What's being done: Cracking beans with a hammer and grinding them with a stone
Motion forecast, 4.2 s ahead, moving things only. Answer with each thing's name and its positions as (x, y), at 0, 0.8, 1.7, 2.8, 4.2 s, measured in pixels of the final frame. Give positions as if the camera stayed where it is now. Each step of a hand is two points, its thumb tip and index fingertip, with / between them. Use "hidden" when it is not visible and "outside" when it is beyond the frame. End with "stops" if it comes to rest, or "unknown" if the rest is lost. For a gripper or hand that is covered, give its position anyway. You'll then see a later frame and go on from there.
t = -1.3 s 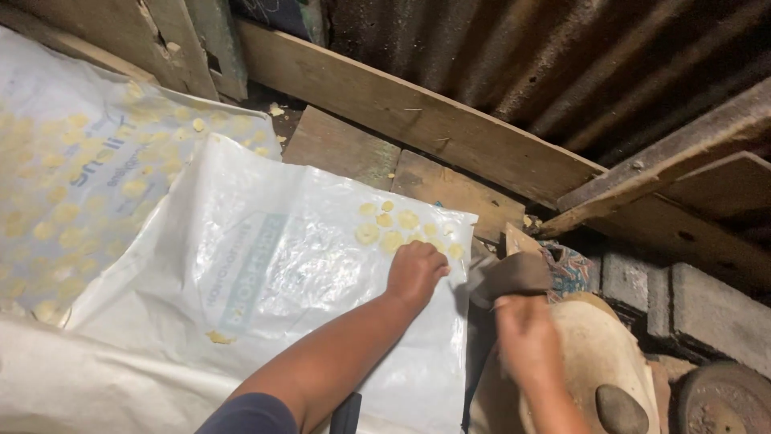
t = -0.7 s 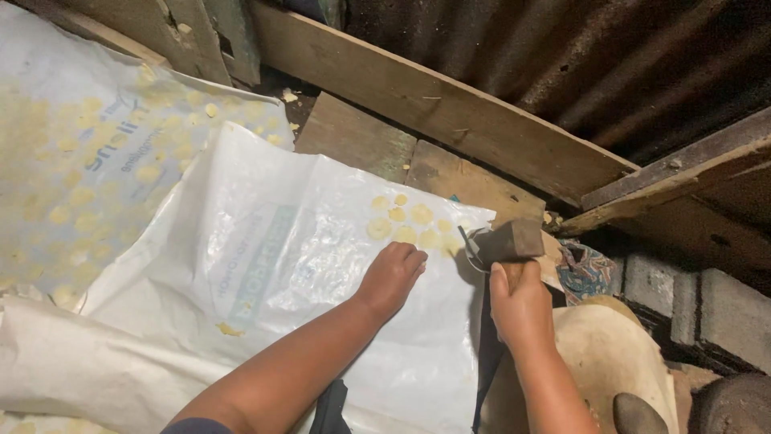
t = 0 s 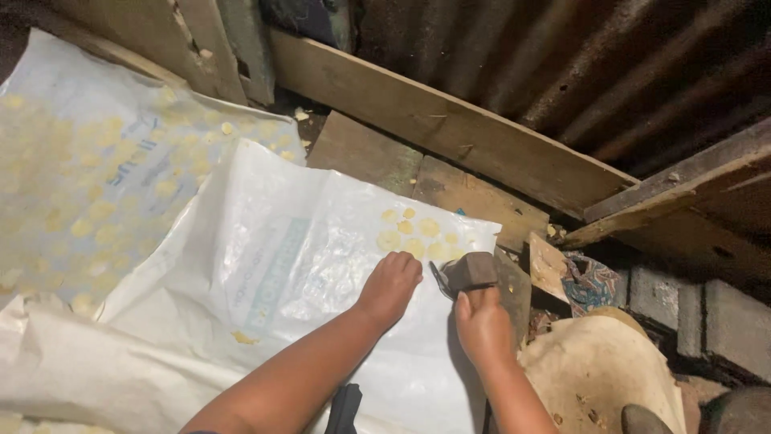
block-headed metal hammer: (470, 274) (537, 245) (457, 244) (449, 234) (423, 209)
left hand: (421, 279)/(419, 273) (419, 268)/(418, 264) (387, 268)/(391, 261) (365, 273)/(374, 264) (356, 251)/(362, 227)
right hand: (468, 298)/(483, 301) (500, 276)/(514, 264) (453, 267)/(469, 275) (440, 270)/(454, 270) (419, 243)/(433, 237)

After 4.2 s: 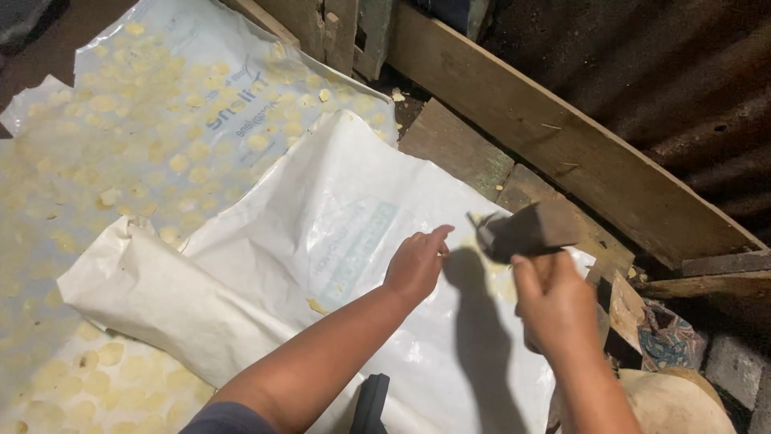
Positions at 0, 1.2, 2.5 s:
block-headed metal hammer: (530, 231) (490, 221) (462, 222)
left hand: (437, 256)/(448, 234) (413, 263)/(416, 260) (401, 263)/(413, 238)
right hand: (521, 266)/(533, 262) (477, 257)/(494, 263) (462, 241)/(475, 248)

